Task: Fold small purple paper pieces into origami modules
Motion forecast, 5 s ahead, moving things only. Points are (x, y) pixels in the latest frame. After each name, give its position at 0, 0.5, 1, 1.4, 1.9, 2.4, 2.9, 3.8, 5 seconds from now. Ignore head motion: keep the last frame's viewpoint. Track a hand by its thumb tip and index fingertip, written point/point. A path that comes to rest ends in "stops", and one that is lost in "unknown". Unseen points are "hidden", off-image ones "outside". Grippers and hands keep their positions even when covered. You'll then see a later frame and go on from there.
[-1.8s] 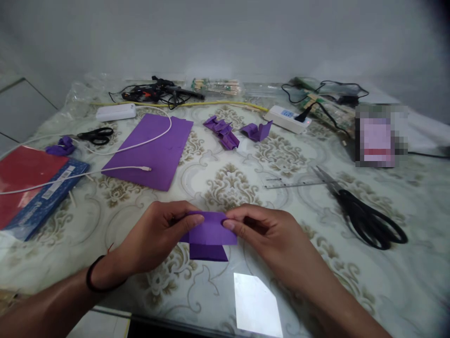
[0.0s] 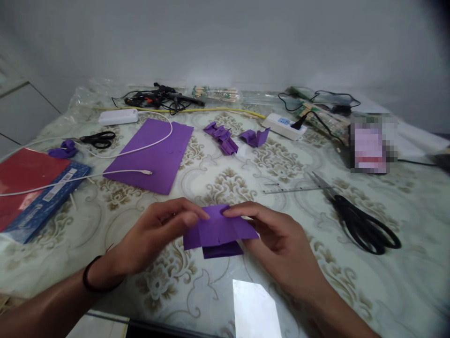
folded purple paper piece: (219, 231) (212, 260) (210, 271) (214, 265) (221, 247) (217, 253) (215, 251) (211, 257) (226, 216)
left hand: (196, 211)/(208, 222) (212, 234)/(211, 234) (199, 237)/(210, 243) (203, 245)/(206, 244) (209, 236)/(215, 233) (205, 232)/(209, 244) (206, 230)/(208, 239) (206, 230)/(205, 243) (211, 238)/(214, 240)
right hand: (236, 227)/(223, 217) (215, 234)/(206, 219) (223, 244)/(214, 249) (234, 240)/(216, 252) (219, 234)/(219, 235) (216, 231)/(214, 243) (216, 237)/(213, 233) (211, 230)/(208, 243) (216, 233)/(213, 237)

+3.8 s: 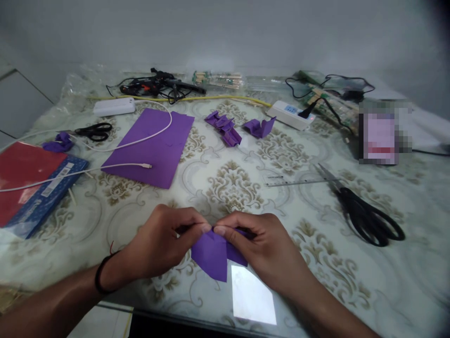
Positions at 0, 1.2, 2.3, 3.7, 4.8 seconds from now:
folded purple paper piece: (214, 252) (230, 212) (233, 217) (214, 213) (203, 214)
left hand: (208, 226)/(208, 238) (214, 235)/(218, 236) (219, 228)/(211, 205) (214, 225)/(196, 188) (213, 223)/(196, 189)
right hand: (214, 225)/(211, 238) (219, 229)/(216, 233) (222, 225)/(235, 183) (223, 219)/(237, 212) (213, 225)/(219, 239)

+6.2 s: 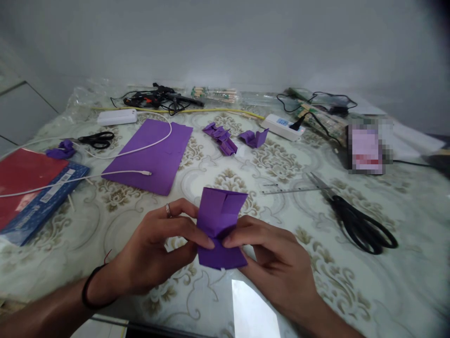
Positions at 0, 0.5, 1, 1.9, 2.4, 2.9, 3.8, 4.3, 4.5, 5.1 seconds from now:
folded purple paper piece: (221, 228) (221, 231) (216, 230) (210, 218) (214, 218) (212, 227) (205, 222) (207, 227) (211, 226) (212, 227)
left hand: (202, 243)/(216, 251) (199, 244)/(212, 252) (207, 248)/(207, 253) (206, 231)/(199, 233) (209, 233)/(208, 240) (213, 241)/(217, 249) (206, 235)/(209, 240) (203, 228)/(193, 211) (204, 231)/(191, 220) (202, 237)/(218, 226)
right hand: (228, 244)/(220, 247) (230, 246)/(221, 250) (230, 246)/(222, 254) (218, 234)/(226, 227) (214, 230)/(218, 242) (209, 236)/(216, 250) (219, 229)/(225, 189) (229, 224)/(222, 210) (236, 223)/(227, 206) (231, 222)/(225, 209)

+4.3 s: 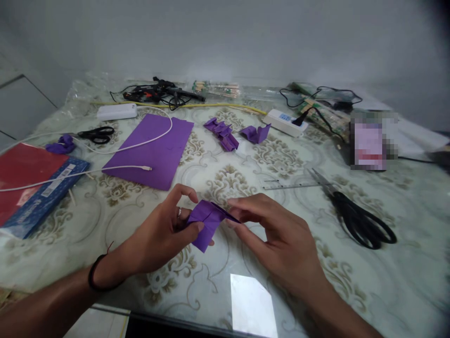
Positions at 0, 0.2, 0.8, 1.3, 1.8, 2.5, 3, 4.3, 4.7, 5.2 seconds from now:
folded purple paper piece: (207, 221) (211, 220) (213, 220) (211, 221) (212, 219) (208, 221) (209, 225) (211, 228) (211, 235) (208, 238)
left hand: (204, 222)/(194, 205) (205, 225)/(192, 213) (203, 230)/(218, 220) (199, 230)/(218, 220) (193, 228)/(211, 223) (201, 222)/(205, 226) (196, 221)/(206, 214) (198, 225)/(210, 209) (199, 228)/(215, 218) (196, 221)/(207, 214)
right hand: (229, 218)/(223, 204) (237, 217)/(228, 199) (231, 216)/(226, 203) (238, 210)/(224, 207) (235, 211)/(226, 204) (225, 237)/(216, 245) (229, 228)/(207, 210) (233, 224)/(211, 215) (227, 225)/(212, 226) (235, 233)/(215, 221)

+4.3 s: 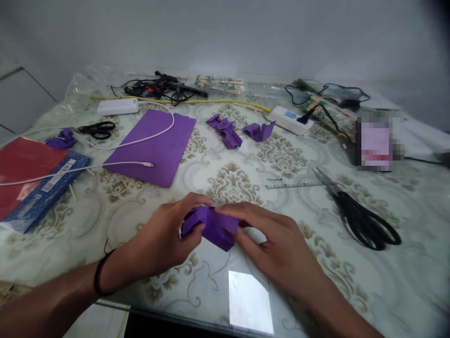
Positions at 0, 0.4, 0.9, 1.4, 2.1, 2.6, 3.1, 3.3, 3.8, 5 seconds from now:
folded purple paper piece: (213, 225) (213, 233) (211, 236) (209, 248) (211, 273) (201, 278) (202, 278) (204, 278) (201, 224) (230, 276)
left hand: (200, 222)/(212, 206) (200, 225)/(217, 215) (198, 218)/(210, 212) (200, 226)/(207, 217) (199, 254)/(218, 255) (201, 257)/(214, 252) (202, 256)/(222, 252) (201, 260)/(225, 256) (184, 206)/(193, 202) (226, 258)/(231, 245)
right hand: (236, 222)/(213, 212) (230, 224)/(214, 224) (239, 232)/(218, 219) (213, 238)/(213, 240) (223, 246)/(219, 259) (223, 249)/(218, 263) (212, 247)/(212, 253) (210, 247)/(212, 257) (197, 270)/(209, 220) (230, 251)/(230, 239)

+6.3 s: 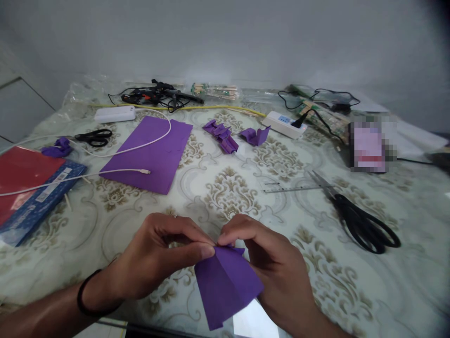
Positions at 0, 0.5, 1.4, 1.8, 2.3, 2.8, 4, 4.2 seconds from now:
folded purple paper piece: (224, 284) (220, 272) (205, 262) (203, 271) (211, 234) (204, 243) (193, 257) (193, 258)
left hand: (213, 247)/(215, 255) (219, 248)/(215, 251) (210, 235)/(209, 244) (209, 239)/(204, 255) (205, 233)/(203, 238) (202, 240)/(211, 214) (201, 244)/(203, 237) (204, 243)/(207, 237)
right hand: (217, 246)/(217, 247) (223, 241)/(215, 238) (212, 236)/(209, 236) (212, 237)/(212, 255) (219, 225)/(218, 226) (216, 231)/(225, 245) (206, 249)/(211, 252) (206, 251)/(213, 252)

